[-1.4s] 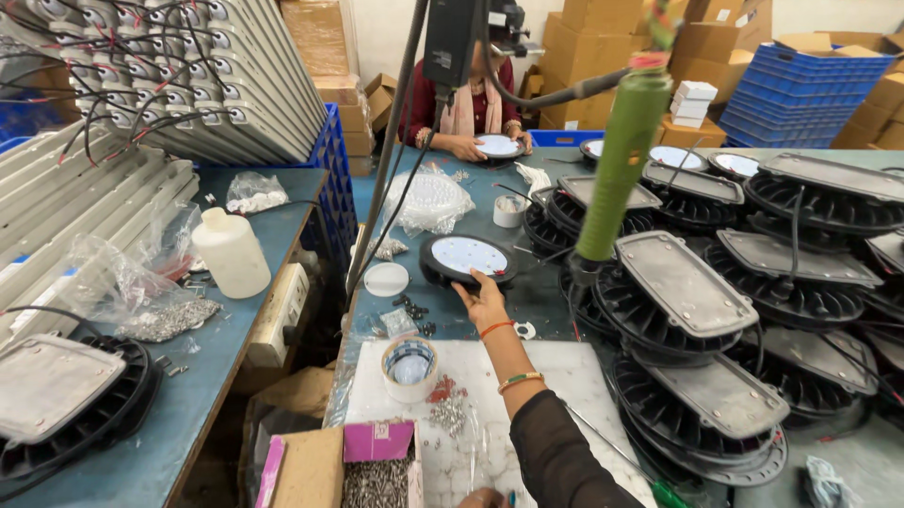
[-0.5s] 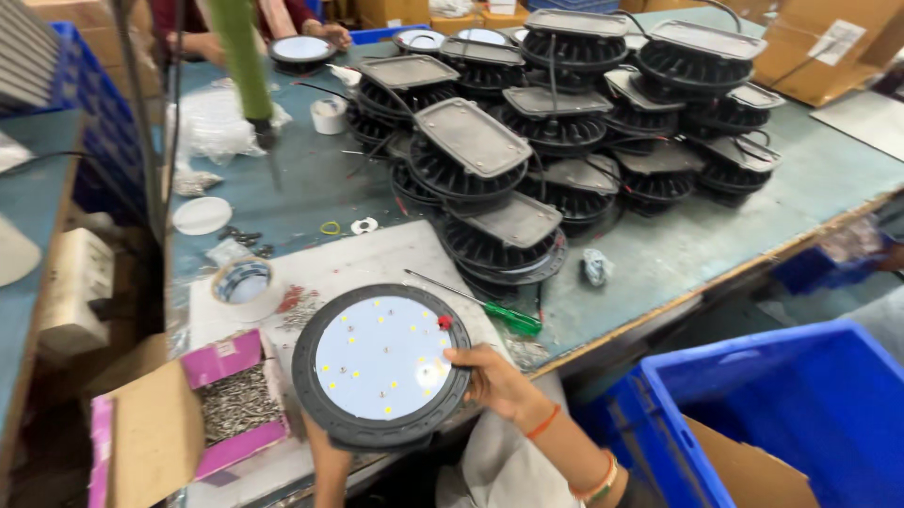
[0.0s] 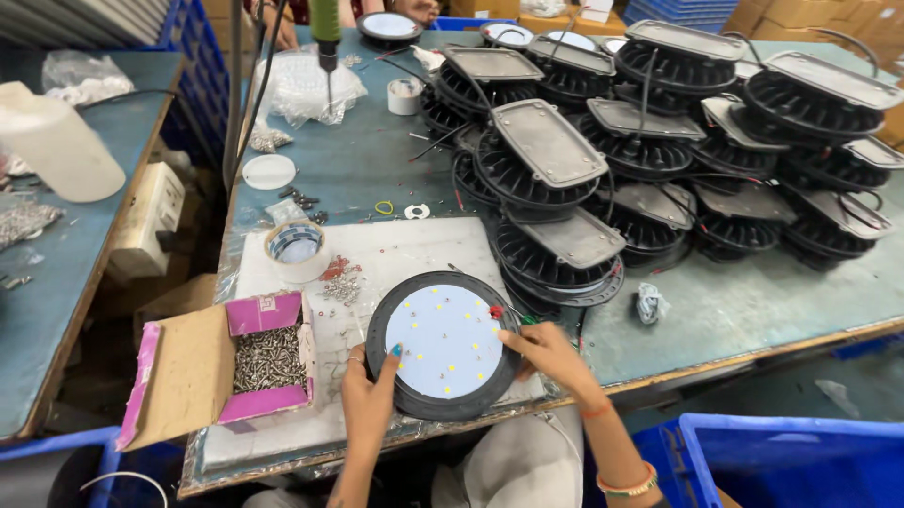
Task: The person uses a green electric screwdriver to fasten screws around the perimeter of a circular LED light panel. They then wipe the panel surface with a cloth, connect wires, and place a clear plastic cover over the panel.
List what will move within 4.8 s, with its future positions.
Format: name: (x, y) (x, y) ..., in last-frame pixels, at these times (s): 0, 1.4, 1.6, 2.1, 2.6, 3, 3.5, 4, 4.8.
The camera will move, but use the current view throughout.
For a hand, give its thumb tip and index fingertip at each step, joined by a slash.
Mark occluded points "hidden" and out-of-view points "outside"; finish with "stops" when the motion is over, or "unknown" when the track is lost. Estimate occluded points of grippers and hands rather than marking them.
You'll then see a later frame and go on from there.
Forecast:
small grey-blue cloth: (650, 302) (423, 376) (469, 356) (448, 375) (468, 388) (468, 372) (448, 379) (409, 347) (409, 336)
right hand: (507, 333)/(513, 352) (462, 419)/(432, 379) (501, 394)/(465, 364) (474, 392)/(455, 370) (486, 402)/(470, 378) (490, 381)/(471, 353) (451, 399)/(429, 369) (435, 370)/(417, 356) (432, 358)/(411, 347)

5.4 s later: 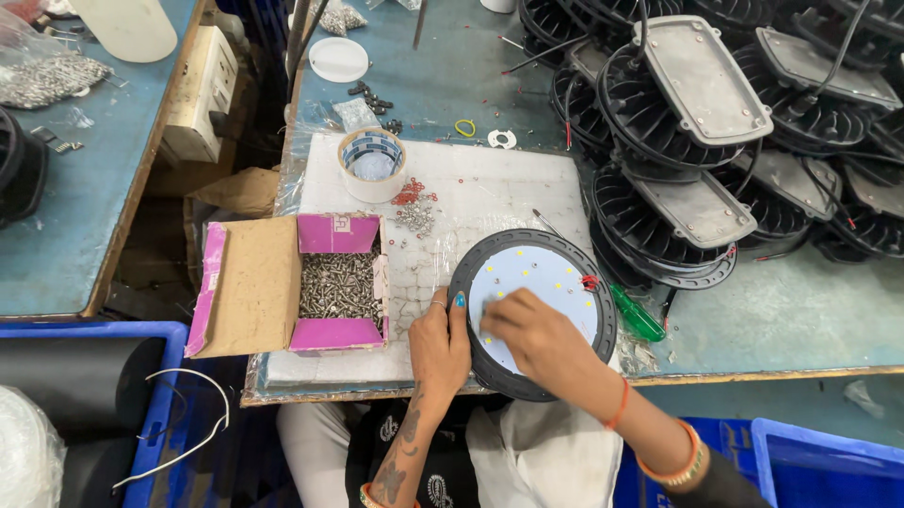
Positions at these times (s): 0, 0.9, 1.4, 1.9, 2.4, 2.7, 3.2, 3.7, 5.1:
small grey-blue cloth: (490, 313) (500, 270) (514, 279) (498, 267) (512, 286) (525, 330) (478, 288) (504, 246) (526, 273)
right hand: (509, 335)/(487, 321) (519, 280)/(499, 274) (530, 291)/(508, 282) (524, 287)/(502, 279) (532, 301)/(509, 292) (545, 343)/(520, 331) (500, 317)/(480, 306) (538, 259)/(517, 250) (555, 303)/(531, 292)

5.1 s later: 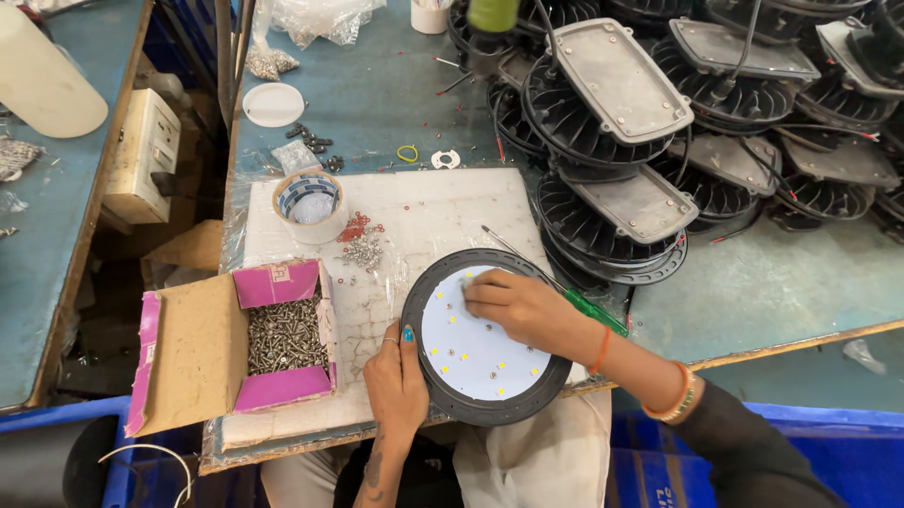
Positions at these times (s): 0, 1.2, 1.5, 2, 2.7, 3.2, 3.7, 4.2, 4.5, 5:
small grey-blue cloth: (469, 286) (438, 291) (456, 282) (452, 288) (509, 290) (529, 284) (577, 289) (546, 339) (595, 300) (556, 366)
right hand: (502, 312)/(476, 305) (480, 314)/(448, 308) (487, 308)/(455, 302) (489, 308)/(455, 302) (554, 298)/(514, 292) (564, 308)/(529, 291) (595, 306)/(575, 297) (573, 347)/(543, 338) (628, 313)/(598, 291) (584, 384)/(550, 359)

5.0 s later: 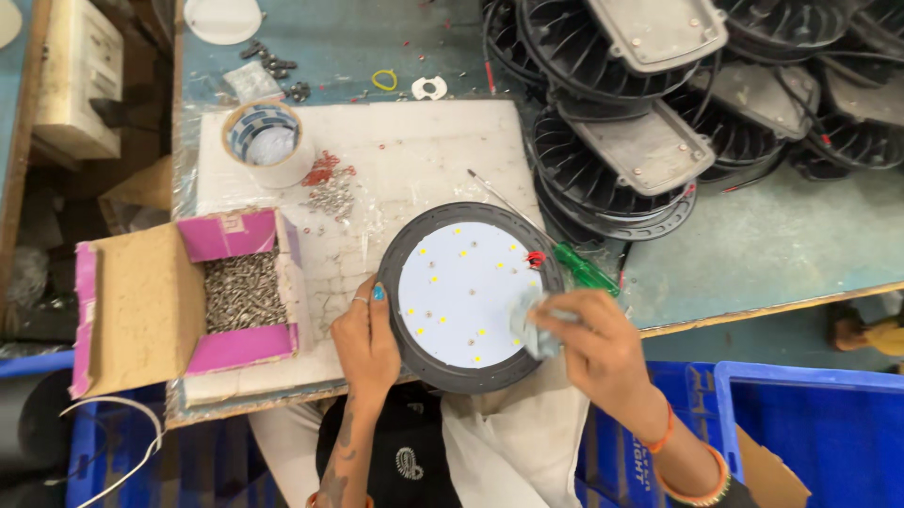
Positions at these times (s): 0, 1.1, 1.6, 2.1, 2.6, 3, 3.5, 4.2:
round black LED light with white panel: (470, 295) (467, 300) (468, 299) (470, 296) (465, 300) (458, 291) (451, 298) (429, 315)
small grey-blue cloth: (535, 322) (483, 290) (577, 328) (705, 227) (450, 338) (646, 223) (655, 266) (655, 266)
left hand: (377, 296)/(379, 275) (374, 295)/(379, 277) (373, 295)/(381, 276) (374, 296)/(378, 277) (368, 300)/(370, 281) (367, 296)/(349, 271) (536, 288)/(543, 235) (405, 227)/(445, 218)
right hand: (565, 339)/(528, 315) (496, 317)/(464, 289) (599, 371)/(559, 354) (694, 262)/(675, 235) (491, 386)/(462, 359) (649, 253)/(637, 231) (571, 280)/(569, 263) (472, 280)/(475, 233)

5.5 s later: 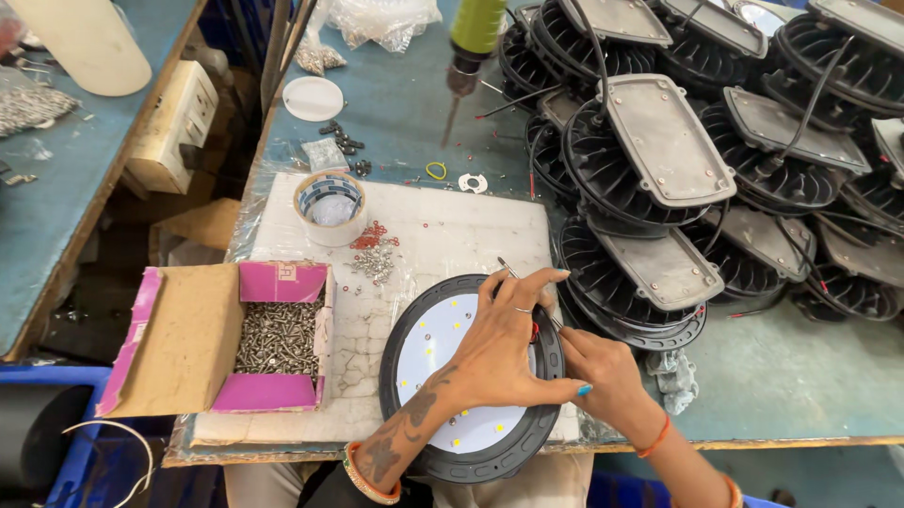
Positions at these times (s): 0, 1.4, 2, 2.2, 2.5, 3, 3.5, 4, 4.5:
round black LED light with white panel: (470, 375) (436, 394) (433, 402) (435, 401) (434, 401) (428, 376) (451, 358) stops
left hand: (577, 392)/(558, 269) (475, 459)/(478, 352) (494, 465)/(480, 348) (493, 465)/(477, 348) (495, 461)/(477, 346) (516, 370)/(480, 284) (501, 351)/(495, 294) stops
right hand: (555, 375)/(557, 340) (518, 404)/(527, 400) (527, 392)/(537, 389) (530, 391)/(537, 387) (531, 385)/(534, 382) (524, 343)/(508, 312) (512, 329)/(510, 301) (513, 322)/(505, 300) (508, 319)/(502, 300)

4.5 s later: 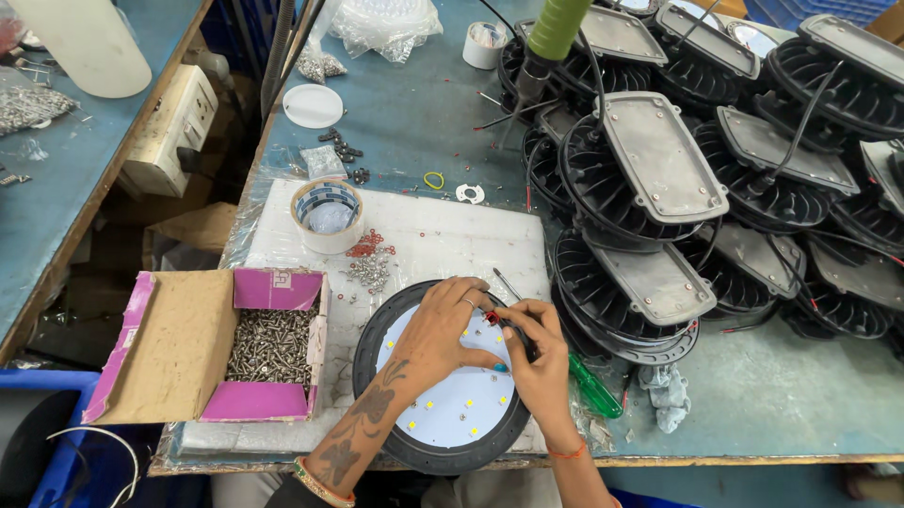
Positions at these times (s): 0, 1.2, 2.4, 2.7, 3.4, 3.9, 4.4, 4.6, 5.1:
left hand: (496, 367)/(488, 310) (496, 366)/(495, 303) (488, 366)/(460, 309) (496, 363)/(473, 304) (496, 349)/(481, 303) (495, 352)/(477, 312) (494, 350)/(480, 309) (494, 349)/(481, 307) (496, 357)/(476, 305)
right hand: (505, 332)/(499, 312) (516, 334)/(508, 310) (494, 344)/(488, 316) (507, 335)/(498, 312) (494, 325)/(487, 309) (498, 328)/(485, 313) (498, 322)/(490, 307) (494, 321)/(491, 309) (489, 318)/(481, 304)

